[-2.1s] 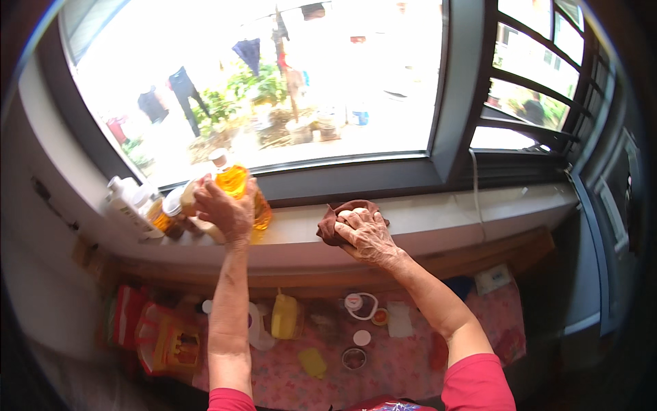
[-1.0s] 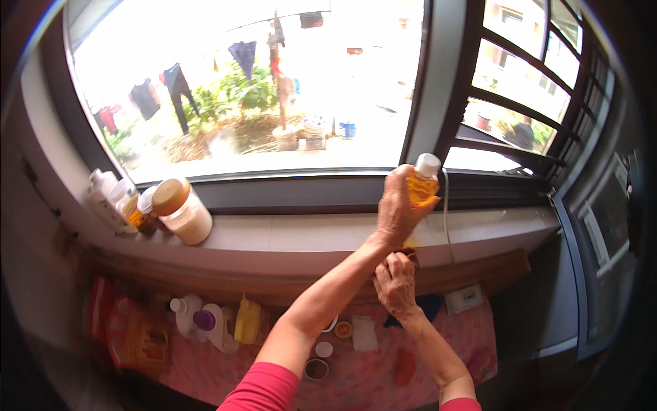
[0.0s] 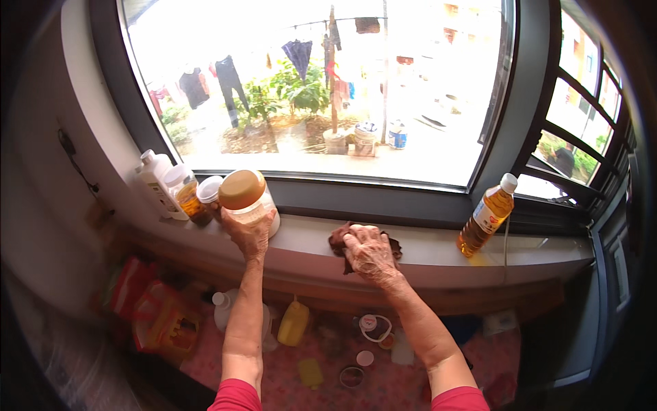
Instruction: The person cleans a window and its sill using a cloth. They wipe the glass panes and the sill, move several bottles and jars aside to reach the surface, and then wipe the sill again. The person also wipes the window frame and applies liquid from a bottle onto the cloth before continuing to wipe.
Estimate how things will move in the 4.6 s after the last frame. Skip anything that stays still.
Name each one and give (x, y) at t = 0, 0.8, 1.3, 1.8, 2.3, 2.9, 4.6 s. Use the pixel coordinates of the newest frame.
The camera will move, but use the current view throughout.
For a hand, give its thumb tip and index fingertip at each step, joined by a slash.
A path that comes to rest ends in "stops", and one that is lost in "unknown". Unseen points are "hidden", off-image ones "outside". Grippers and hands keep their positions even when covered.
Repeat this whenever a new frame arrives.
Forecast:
brown cloth: (361, 246) (397, 325) (368, 240) (336, 238) (318, 200) (363, 201) (377, 130)
large cream jar with gold lid: (248, 202) (448, 218) (451, 225) stops
left hand: (272, 212)/(227, 202) (463, 251)/(422, 206) (263, 227)/(254, 221) (307, 237)/(297, 215) (325, 207)/(321, 189) (360, 198)/(367, 189) (374, 139)/(387, 118)
right hand: (350, 248)/(351, 236) (397, 324)/(396, 310) (339, 233)/(342, 225) (319, 239)/(319, 219) (332, 198)/(338, 180) (367, 245)/(378, 227) (370, 246)/(372, 233)

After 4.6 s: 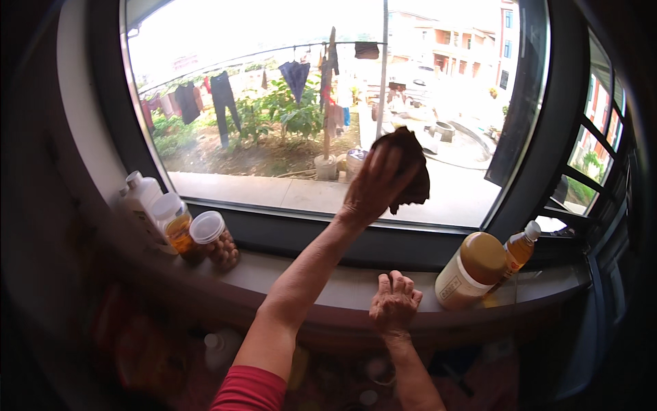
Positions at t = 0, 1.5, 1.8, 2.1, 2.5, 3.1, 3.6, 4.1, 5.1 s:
brown cloth: (402, 171) (394, 253) (438, 253) (433, 249) (366, 236) (249, 217) (259, 251) (344, 283) (329, 284)
clear jar of brown nuts: (215, 240) (382, 342) (395, 316) (404, 295) (415, 265) stops
left hand: (398, 180)/(416, 159) (387, 267)/(402, 244) (441, 267)/(445, 242) (429, 256)/(430, 234) (371, 256)/(378, 230) (265, 227)/(255, 210) (282, 266)/(262, 244) (351, 308)/(351, 280) (316, 294)/(320, 279)
right hand: (384, 292)/(387, 278) (369, 333)/(373, 320) (374, 332)/(377, 323) (375, 305)/(379, 294) (373, 306)/(382, 289) (368, 309)/(382, 289) (371, 308)/(384, 288) stops

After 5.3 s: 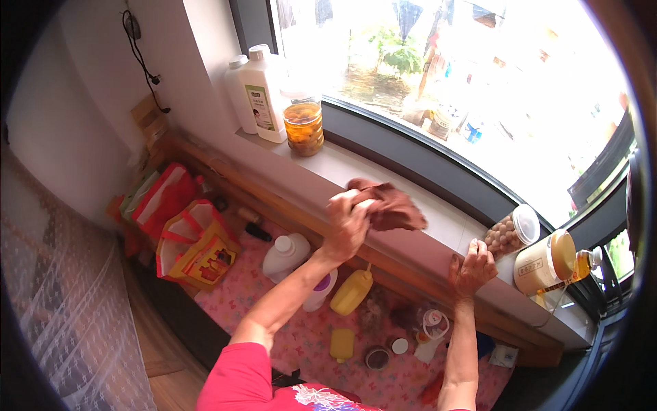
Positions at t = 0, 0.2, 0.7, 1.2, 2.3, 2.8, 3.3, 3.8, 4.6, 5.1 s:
brown cloth: (387, 207) (285, 196) (307, 207) (424, 271) (389, 245) (292, 184) (329, 204) (371, 171) (421, 173) (381, 162)
left hand: (366, 213)/(374, 204) (290, 198)/(290, 188) (325, 230)/(330, 213) (422, 296)/(433, 275) (396, 242)/(381, 225) (301, 182)/(279, 168) (336, 187)/(317, 177) (394, 201)/(395, 178) (429, 189)/(439, 164) (386, 180)/(391, 158)
right hand: (456, 254)/(475, 240) (458, 256)/(477, 242) (456, 253)/(475, 241) (450, 253)/(470, 242) (455, 255)/(473, 241) (459, 253)/(479, 238) (468, 256)/(487, 242) (459, 255)/(479, 239) (452, 256)/(472, 241) (408, 268)/(408, 263)

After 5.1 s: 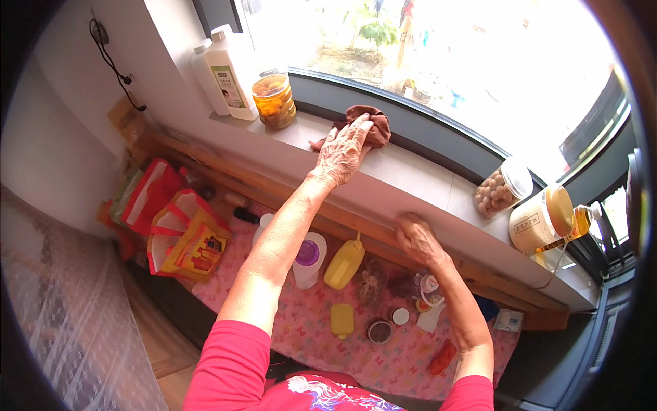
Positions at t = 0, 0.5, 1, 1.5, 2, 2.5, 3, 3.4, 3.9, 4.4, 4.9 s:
brown cloth: (359, 127) (369, 133) (371, 133) (376, 142) (397, 110) (502, 57) (360, 2) (572, 42) outside (445, 16) (447, 0)
left hand: (366, 145)/(369, 122) (380, 152)/(379, 125) (378, 153)/(377, 128) (364, 128)/(384, 133) (352, 140)/(350, 119) (349, 139)/(342, 130) (346, 139)/(339, 132) (338, 137)/(334, 133) (344, 139)/(339, 134) stops
right hand: (399, 234)/(398, 228) (317, 193)/(324, 183) (319, 194)/(324, 188) (378, 132)/(389, 119) (375, 117)/(381, 99) (478, 66)/(492, 40) (358, 23)/(348, 7) (547, 44)/(559, 13) outside (443, 23)/outside (423, 11)/outside

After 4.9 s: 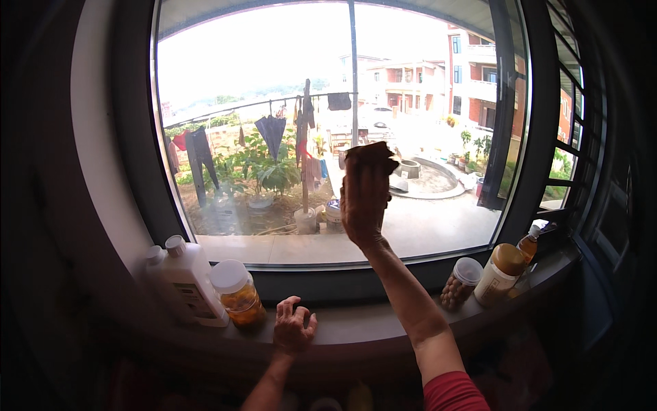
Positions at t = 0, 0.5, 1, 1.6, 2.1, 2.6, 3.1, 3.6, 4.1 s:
brown cloth: (370, 164) (321, 89) (326, 99) (484, 137) (481, 150) (324, 197) (341, 115) (318, 232) (395, 161)
right hand: (350, 182)/(355, 155) (303, 117)/(296, 89) (317, 125)/(306, 99) (470, 144)/(484, 123) (470, 153)/(476, 134) (325, 221)/(306, 207) (320, 147)/(313, 131) (319, 247)/(302, 234) (372, 181)/(375, 156)

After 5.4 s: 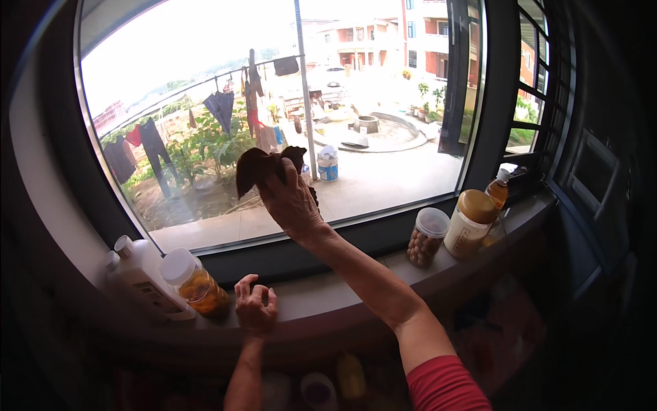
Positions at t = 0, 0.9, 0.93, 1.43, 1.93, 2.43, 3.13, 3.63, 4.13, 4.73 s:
brown cloth: (270, 173) (276, 236) (265, 239) (350, 230) (270, 251) (298, 247) (376, 294) (357, 311) (255, 247) (250, 162)
white-lidded jar of amber preserves: (195, 284) (195, 284) (195, 284) (195, 284) (195, 284) (192, 281) (344, 254) (390, 242) stops
left hand: (269, 292)/(265, 295) (267, 293)/(264, 293) (266, 293)/(263, 291) (265, 293)/(259, 290) (246, 309)/(223, 303) (221, 295)/(184, 294) (361, 278)/(328, 257) (336, 269)/(312, 253) (244, 294)/(224, 285) (250, 296)/(227, 285)
right hand: (272, 191)/(264, 169) (267, 252)/(260, 230) (257, 255)/(249, 236) (337, 241)/(341, 230) (261, 274)/(257, 262) (294, 267)/(288, 247) (381, 333)/(366, 322) (353, 314)/(343, 294) (242, 264)/(234, 255) (234, 174)/(228, 148)

